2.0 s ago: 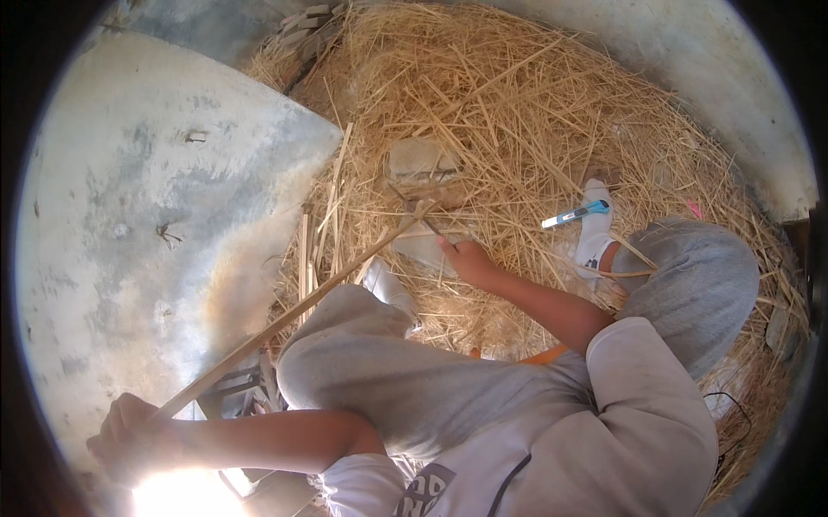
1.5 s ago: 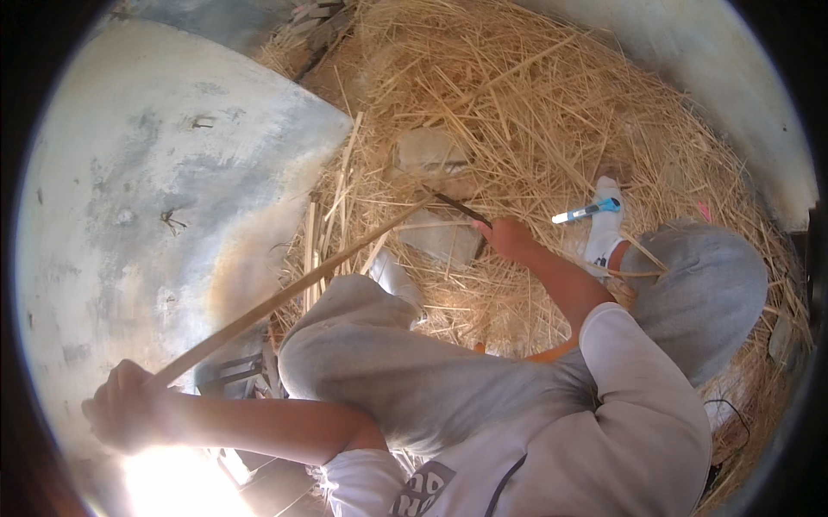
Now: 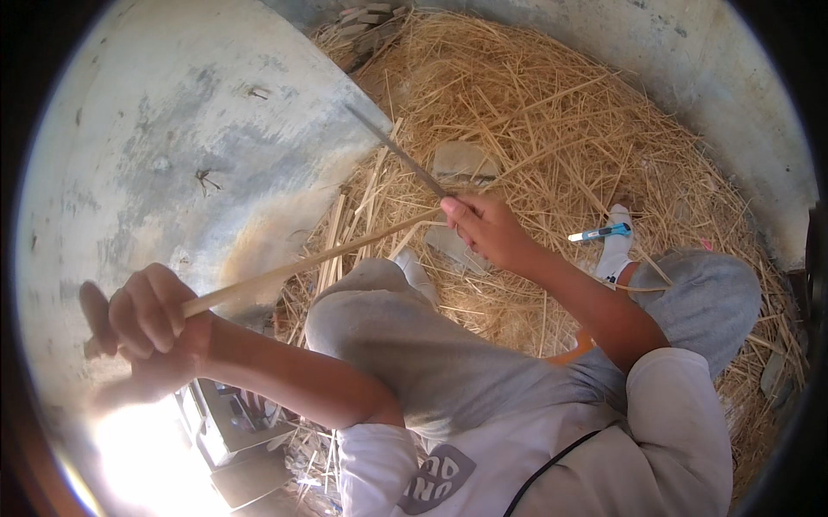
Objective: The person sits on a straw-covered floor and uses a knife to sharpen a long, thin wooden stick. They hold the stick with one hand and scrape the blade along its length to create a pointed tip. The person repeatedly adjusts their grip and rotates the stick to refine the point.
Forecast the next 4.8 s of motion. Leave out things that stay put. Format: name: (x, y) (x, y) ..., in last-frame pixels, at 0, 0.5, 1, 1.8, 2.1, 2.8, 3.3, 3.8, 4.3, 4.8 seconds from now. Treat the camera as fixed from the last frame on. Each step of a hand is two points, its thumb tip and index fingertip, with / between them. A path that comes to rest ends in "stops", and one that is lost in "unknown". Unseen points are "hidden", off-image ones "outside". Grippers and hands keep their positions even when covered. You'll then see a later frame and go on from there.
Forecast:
long thin wooden stick: (304, 264) (305, 279) (319, 286) (454, 267) (559, 341) (613, 318) (598, 298) (506, 289) (383, 270) (382, 271)
black kitchen knife: (414, 165) (457, 179) (446, 182) (568, 183) (725, 177) (758, 187) (722, 166) (555, 176) (481, 224) (400, 236)
left hand: (91, 400)/(108, 342) (98, 413)/(139, 370) (109, 425)/(151, 390) (386, 320)/(354, 305) (613, 309)/(622, 284) (648, 296)/(666, 267) (643, 298)/(632, 265) (253, 378)/(380, 251) (216, 309)/(254, 333) (224, 316)/(241, 350)
right hand: (448, 207)/(460, 233) (486, 244)/(489, 275) (473, 253)/(462, 275) (578, 210)/(587, 249) (725, 250)/(698, 279) (758, 269)/(723, 286) (721, 240)/(700, 271) (532, 206)/(547, 233) (476, 244)/(481, 266) (447, 261)/(457, 273)

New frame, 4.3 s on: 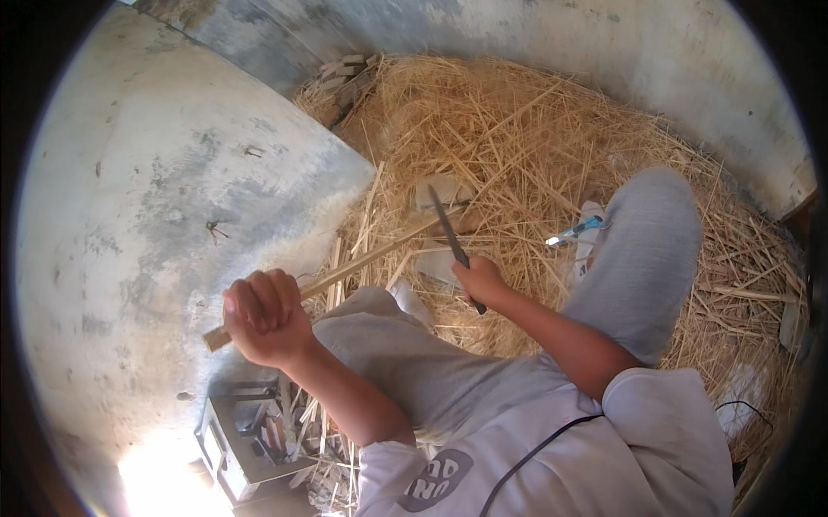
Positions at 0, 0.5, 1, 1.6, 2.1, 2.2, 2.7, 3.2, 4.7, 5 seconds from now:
long thin wooden stick: (347, 269) (351, 274) (360, 267) (355, 267) (347, 273) (348, 270) (351, 270) (371, 258) (376, 266) (380, 274)
black kitchen knife: (453, 240) (380, 258) (414, 253) (449, 249) (387, 252) (417, 252) (400, 247) (411, 238) (415, 236) (420, 270)
left hand: (228, 296)/(256, 322) (234, 305)/(246, 337) (237, 302)/(247, 335) (231, 287)/(244, 328) (228, 285)/(242, 326) (229, 279)/(242, 323) (227, 275)/(243, 322) (237, 288)/(249, 323) (265, 338)/(266, 360) (274, 379)/(278, 383)
right hand: (451, 258)/(460, 278) (420, 273)/(436, 285) (424, 270)/(433, 281) (439, 269)/(449, 275) (420, 277)/(432, 284) (419, 272)/(431, 283) (425, 273)/(435, 280) (421, 264)/(428, 273) (418, 262)/(430, 277) (422, 284)/(432, 285)

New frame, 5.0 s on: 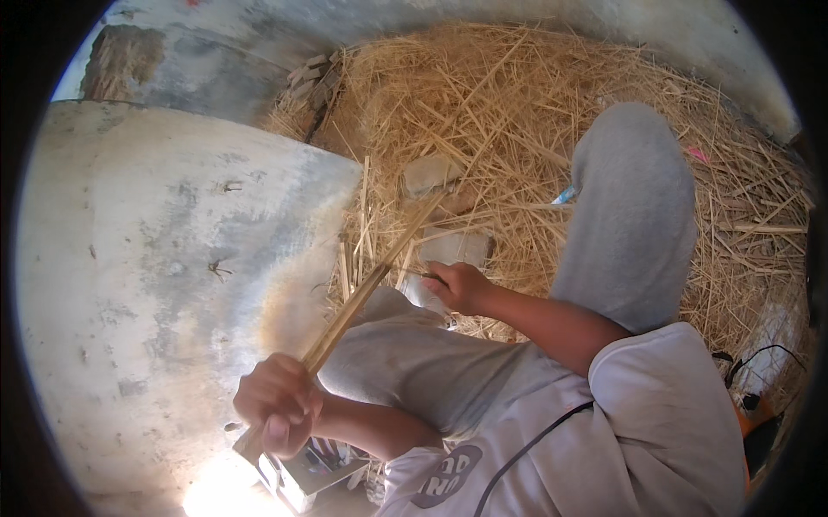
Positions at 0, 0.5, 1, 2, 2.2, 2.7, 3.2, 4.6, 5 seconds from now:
long thin wooden stick: (354, 304) (352, 299) (345, 314) (342, 314) (345, 301) (320, 296) (312, 300) (290, 244) (284, 241)
black kitchen knife: (414, 271) (417, 237) (424, 243) (401, 246) (355, 220) (380, 229) (396, 240) (377, 227) (427, 187)
left hand: (273, 427)/(284, 425) (263, 425)/(279, 426) (252, 446)/(273, 446) (207, 395)/(247, 415) (226, 371)/(265, 395) (214, 346)/(244, 371) (213, 343)/(245, 369) (178, 247)/(197, 278) (176, 255)/(195, 284)
right hand: (418, 287)/(431, 283) (426, 269)/(441, 270) (438, 266)/(453, 271) (414, 265)/(430, 279) (391, 253)/(408, 267) (407, 249)/(429, 268) (421, 261)/(440, 278) (405, 220)/(411, 250) (418, 212)/(422, 235)

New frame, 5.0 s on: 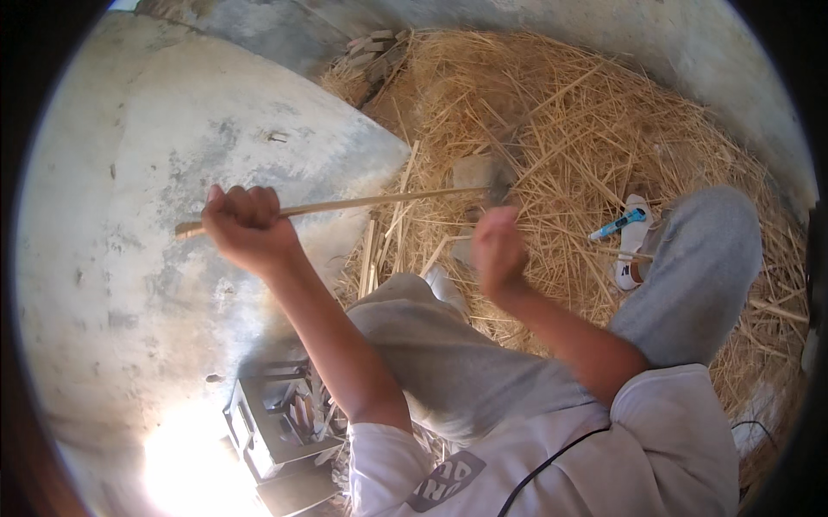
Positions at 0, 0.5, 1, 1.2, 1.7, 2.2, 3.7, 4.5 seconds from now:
long thin wooden stick: (343, 203) (328, 201) (344, 183) (341, 190) (340, 195) (343, 201) (376, 197) (396, 222)
black kitchen knife: (499, 187) (447, 210) (458, 221) (460, 218) (445, 213) (451, 204) (457, 203) (467, 197)
left hand: (215, 189)/(229, 226) (222, 174)/(237, 213) (221, 156)/(234, 196) (219, 164)/(230, 201) (219, 178)/(235, 218) (226, 169)/(245, 211) (233, 164)/(251, 213) (236, 221)/(262, 268)
right hand: (487, 210)/(480, 234) (481, 212)/(475, 231) (474, 235)/(478, 252) (469, 223)/(481, 258) (456, 246)/(467, 266) (474, 218)/(483, 247) (461, 212)/(476, 252) (479, 224)/(497, 249)

